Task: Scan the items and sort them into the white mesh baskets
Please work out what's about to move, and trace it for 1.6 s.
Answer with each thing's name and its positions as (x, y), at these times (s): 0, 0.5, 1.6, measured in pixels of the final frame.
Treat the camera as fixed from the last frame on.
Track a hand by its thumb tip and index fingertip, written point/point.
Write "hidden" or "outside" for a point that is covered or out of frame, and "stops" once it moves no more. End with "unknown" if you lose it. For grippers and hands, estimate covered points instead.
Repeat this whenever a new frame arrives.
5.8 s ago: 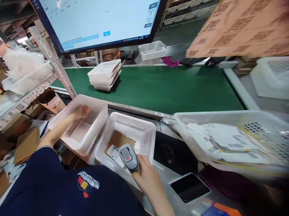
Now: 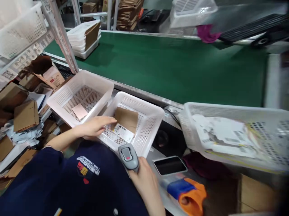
gray barcode scanner: (128, 156) (128, 152) (148, 141)
small pink packet: (79, 111) hidden (143, 112)
right hand: (129, 164)/(129, 161) (126, 158)/(128, 158) (145, 150)/(148, 146)

